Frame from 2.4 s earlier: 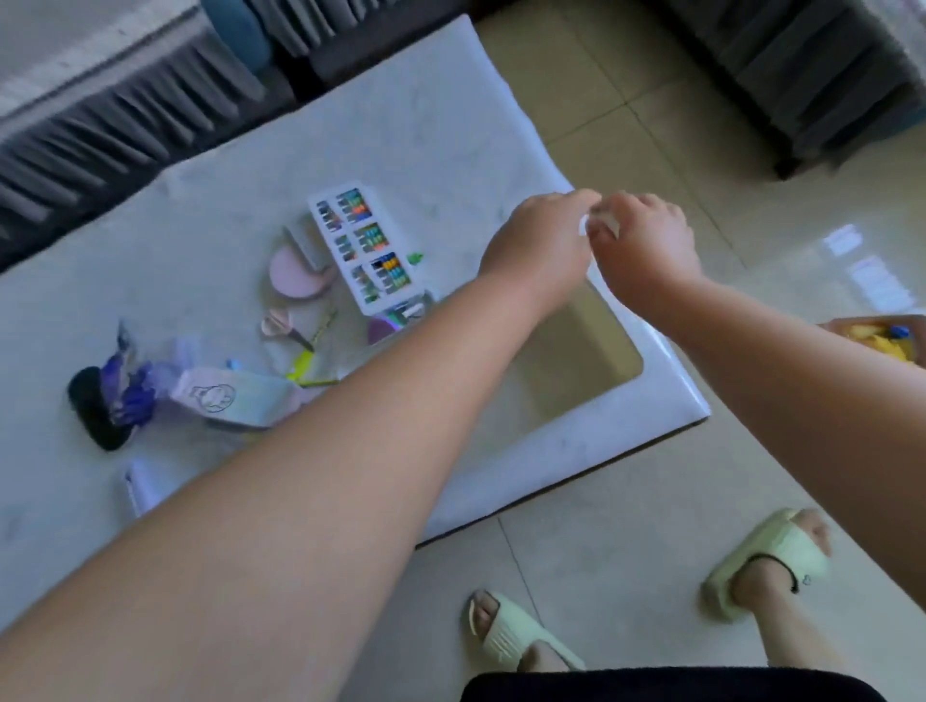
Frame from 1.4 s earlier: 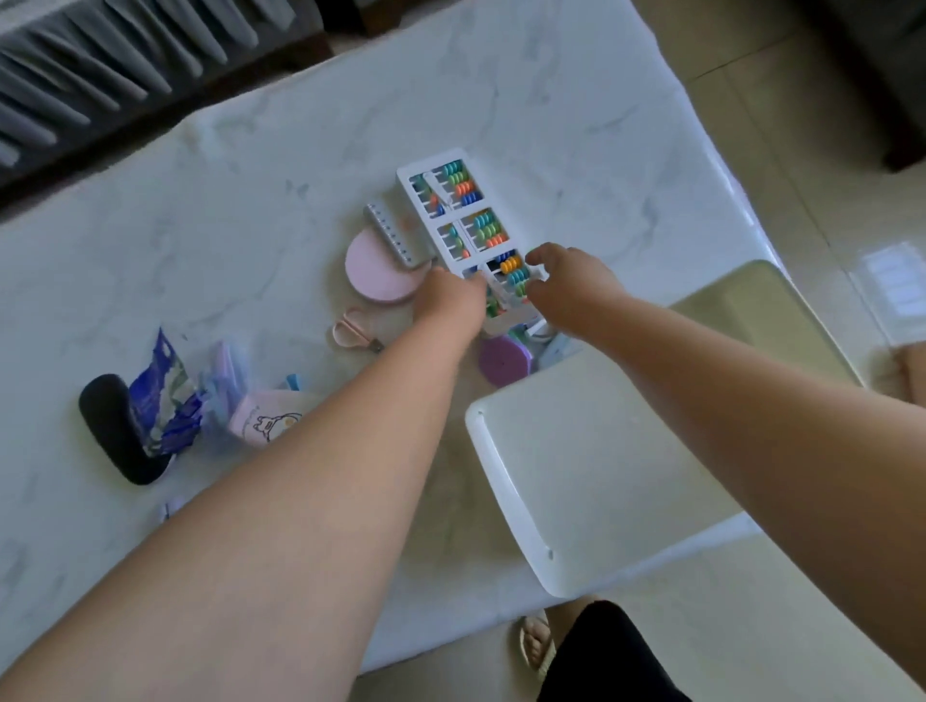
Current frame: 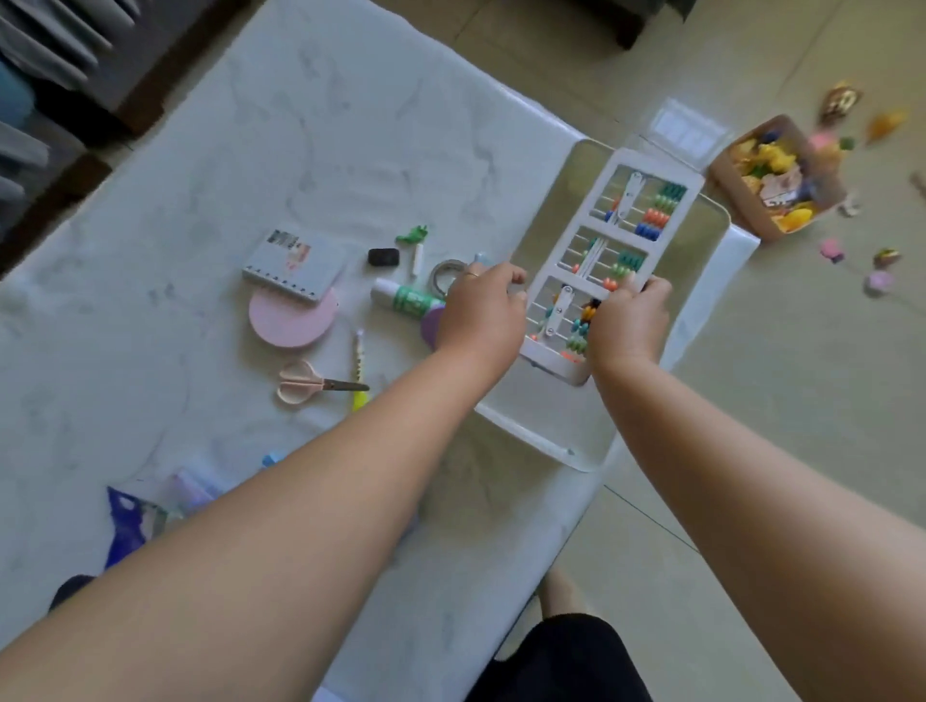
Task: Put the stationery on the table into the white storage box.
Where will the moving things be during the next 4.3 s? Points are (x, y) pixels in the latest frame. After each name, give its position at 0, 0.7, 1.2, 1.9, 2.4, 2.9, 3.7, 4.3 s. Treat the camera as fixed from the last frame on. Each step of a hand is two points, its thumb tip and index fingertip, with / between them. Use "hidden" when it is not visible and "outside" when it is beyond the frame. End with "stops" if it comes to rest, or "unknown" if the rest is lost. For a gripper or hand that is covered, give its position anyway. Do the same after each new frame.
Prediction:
white abacus with colored beads: (608, 263) (543, 283) stops
green glue stick: (408, 300) (408, 300) (402, 318) (309, 318) (315, 317) (472, 243) (508, 237) (533, 232)
gray tape roll: (450, 278) (450, 278) (450, 278) hidden hidden (566, 224) hidden hidden
left hand: (514, 290)/(521, 276) (364, 321)/(375, 279) (368, 322)/(376, 298) (310, 342)/(282, 340) (320, 340)/(294, 343) (480, 270)/(452, 276) (462, 234)/(467, 224) (381, 254)/(384, 241)
right hand: (639, 278)/(633, 284) (582, 301)/(590, 285) (433, 281)/(427, 260) (437, 281)/(438, 268) (444, 288)/(437, 270) (578, 231)/(581, 205) (552, 224)/(533, 207) (441, 225)/(408, 208)

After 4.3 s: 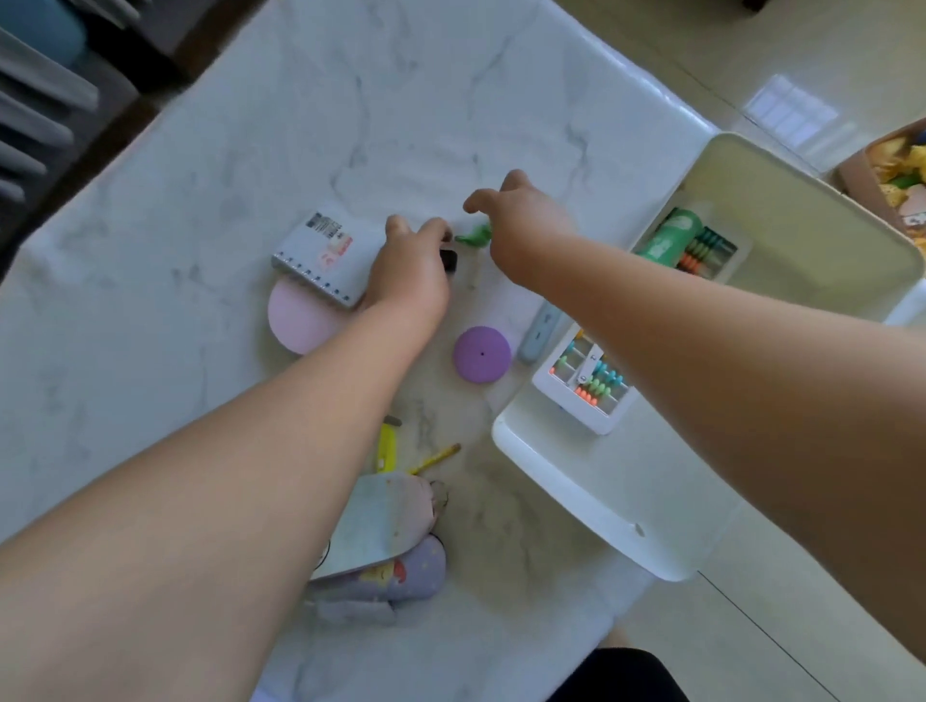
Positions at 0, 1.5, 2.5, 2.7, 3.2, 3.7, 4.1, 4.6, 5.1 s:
small black eraser: (447, 261) hidden (623, 336) (623, 336) (623, 336) hidden hidden hidden hidden
round purple container: (482, 355) (485, 349) (478, 313) (547, 280) (616, 361) stops
light blue pen-shaped case: (540, 331) (540, 331) (624, 222) (717, 247) (685, 302) stops
small white stick: (477, 268) (477, 268) (477, 268) (477, 268) (477, 268) (483, 263) (487, 258) (718, 271) (713, 319)
small spiral notebook: (330, 255) (330, 255) (330, 255) (330, 255) (330, 255) (335, 251) (360, 247) (585, 327) (585, 439)
left hand: (435, 256)/(441, 239) (485, 371)/(459, 319) (491, 344)/(467, 292) (585, 320)/(555, 254) (449, 314)/(432, 272) (342, 263)/(276, 268) (330, 256)/(294, 241) (557, 291)/(552, 257) (429, 339)/(431, 324)
right hand: (512, 228)/(475, 201) (549, 295)/(529, 274) (654, 153)/(645, 189) (743, 188)/(731, 224) (571, 209)/(545, 213) (478, 266)/(489, 236) (495, 265)/(489, 236) (724, 290)/(732, 259) (599, 335)/(579, 293)

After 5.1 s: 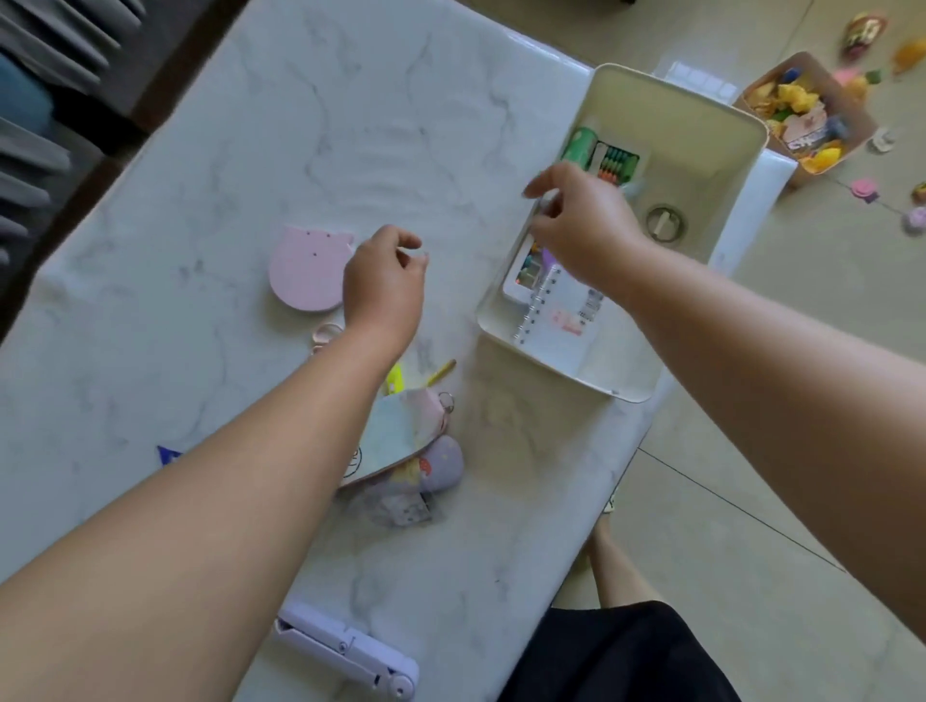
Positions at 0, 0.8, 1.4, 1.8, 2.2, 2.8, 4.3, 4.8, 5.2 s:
small white stick: (633, 205) (649, 259) stops
pink pig-shaped mirror: (310, 268) (310, 270) (334, 214) (572, 264) (581, 336) stops
yellow pen: hidden (406, 356) (430, 234) (636, 251) (667, 263) stops
pink scissors: (327, 339) (327, 339) (327, 339) (327, 339) (327, 339) (362, 347) (535, 339) stops
yellow pencil: (440, 373) (440, 373) (440, 373) (440, 373) (440, 373) (435, 375) (641, 349) stops
pastel rabbit pencil pouch: (394, 433) (394, 433) (394, 433) (394, 433) (394, 433) (394, 433) (394, 433) (390, 424) (369, 410)
lilac glasses case with star: (422, 468) (422, 468) (422, 468) (422, 468) (422, 468) (422, 468) (422, 468) (415, 467) (411, 447)
left hand: (411, 255)/(411, 247) (320, 269)/(275, 289) (330, 221)/(303, 226) (535, 270)/(515, 255) (397, 332)/(405, 302) (339, 346)/(349, 328) (380, 377)/(390, 353) (395, 437)/(368, 395) (351, 381)/(347, 378)
right hand: (539, 215)/(518, 191) (394, 305)/(400, 314) (434, 185)/(443, 189) (667, 203)/(668, 206) (581, 261)/(554, 240) (441, 373)/(423, 356) (511, 381)/(498, 352) (426, 483)/(442, 427) (414, 449)/(437, 419)

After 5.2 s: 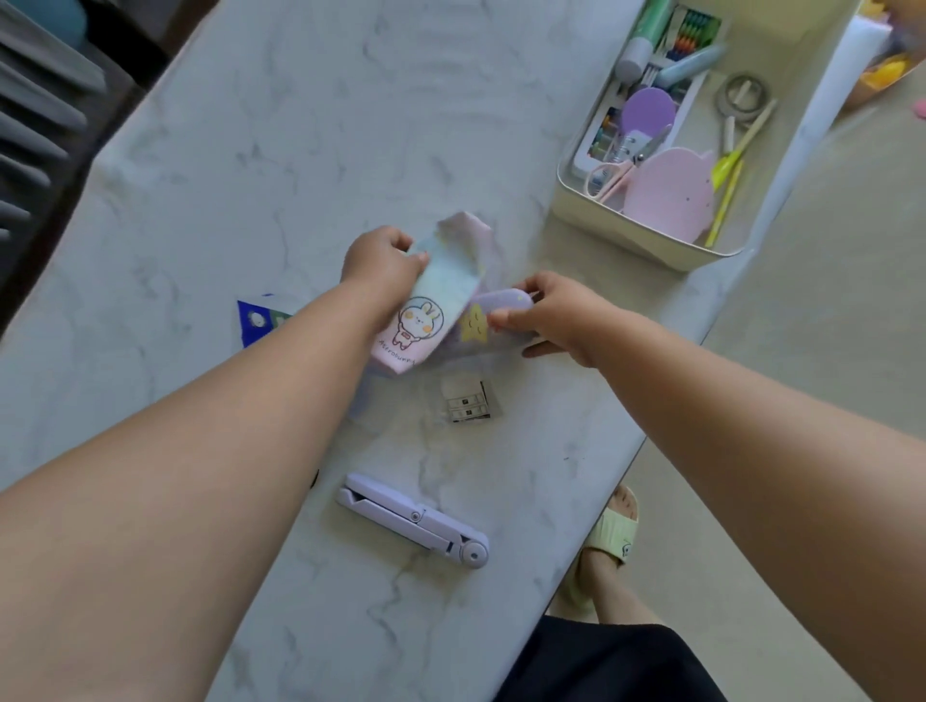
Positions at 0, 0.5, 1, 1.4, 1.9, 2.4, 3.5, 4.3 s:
pastel rabbit pencil pouch: (434, 292) (570, 121) (649, 100) (644, 107) stops
lilac glasses case with star: (482, 320) (700, 111) (717, 175) (727, 171) stops
small teal pad: hidden hidden hidden hidden (408, 318) (419, 320) (738, 87) (738, 87)
left hand: (424, 247)/(418, 248) (545, 101)/(563, 68) (625, 85)/(649, 34) (496, 156)/(525, 123) (384, 323)/(392, 283) (392, 332)/(389, 295) (701, 28)/outside (227, 246)/(230, 211)
right hand: (491, 313)/(509, 293) (771, 65)/(787, 70) (774, 88)/(765, 55) (684, 138)/(644, 114) (466, 374)/(459, 331) (468, 368)/(473, 358) (807, 9)/outside (428, 300)/(397, 274)

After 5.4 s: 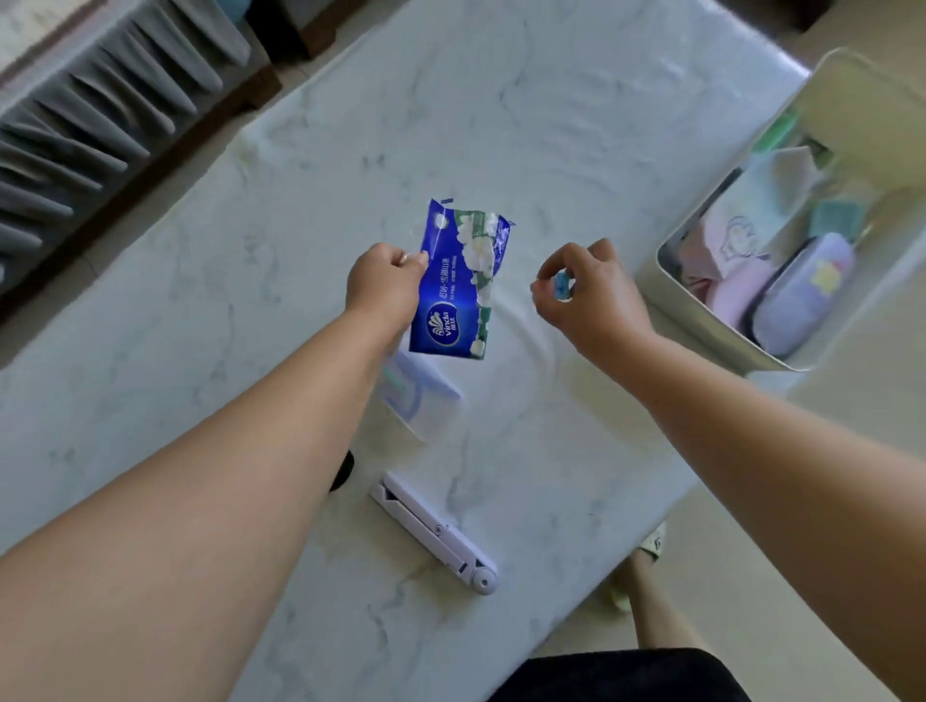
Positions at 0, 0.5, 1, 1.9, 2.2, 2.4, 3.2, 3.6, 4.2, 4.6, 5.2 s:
small pink and blue eraser: (561, 285) (841, 238) hidden hidden hidden hidden hidden hidden hidden hidden hidden
blue tissue pack: (459, 281) (802, 178) (831, 142) (873, 162) stops
black glasses case: (342, 470) (342, 470) (342, 470) (342, 470) (342, 470) (342, 470) (277, 423) (409, 361) (871, 149) (825, 210) (776, 262)
clear plastic ruler set box: (418, 392) (418, 392) (418, 392) (418, 392) (418, 392) (418, 392) (409, 356) (490, 296) (889, 137) (870, 138) (925, 155)
left hand: (427, 243)/(420, 264) (792, 119)/(774, 143) (824, 141)/(824, 160) (645, 195)/(660, 199) (494, 298)/(511, 294) (406, 358)/(424, 347) (342, 434)/(272, 385) (428, 369)/(344, 317) (807, 214)/(771, 97) (796, 252)/(781, 159) (769, 235)/(750, 176)
right hand: (547, 275)/(554, 271) (897, 180)/(892, 180) (922, 138)/(921, 156) (834, 176)/(832, 137) (645, 261)/(626, 211) (535, 339)/(510, 296) (422, 419)/(453, 358) (484, 359)/(524, 318) (862, 213)/outside (851, 198)/(893, 157) (812, 189)/(842, 149)

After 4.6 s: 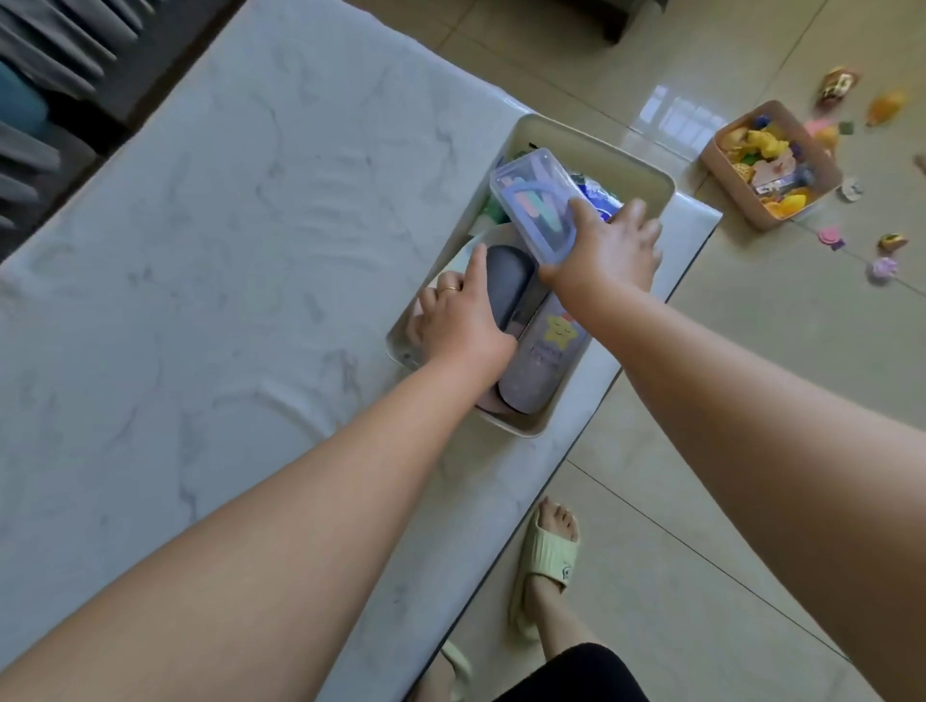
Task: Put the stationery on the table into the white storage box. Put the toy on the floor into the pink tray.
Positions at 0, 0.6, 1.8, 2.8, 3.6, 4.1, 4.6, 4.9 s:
white storage box: (535, 272) (535, 272) (535, 272) (535, 272) (537, 276) (562, 295) (566, 279) (566, 279)
black glasses case: (502, 290) (502, 338) (502, 338) (502, 338) (502, 338) (502, 338) (502, 338) hidden
clear plastic ruler set box: (543, 207) (562, 231) (562, 231) (562, 231) (562, 231) (562, 231) (582, 256) (531, 228)
lilac folding lamp: hidden hidden (239, 603) (471, 261) (495, 259) stops
left hand: (508, 323)/(472, 238) (466, 317)/(440, 262) (197, 601)/(193, 568) (427, 308)/(449, 267) (468, 282)/(442, 233) (491, 300)/(478, 260) (580, 240)/(571, 175) (840, 231)/(852, 152)
right hand: (551, 261)/(579, 216) (493, 268)/(516, 223) (256, 642)/(261, 606) (456, 272)/(495, 267) (601, 333)/(616, 324) (629, 365)/(630, 361) (659, 321)/(658, 332) (889, 267)/(874, 269)

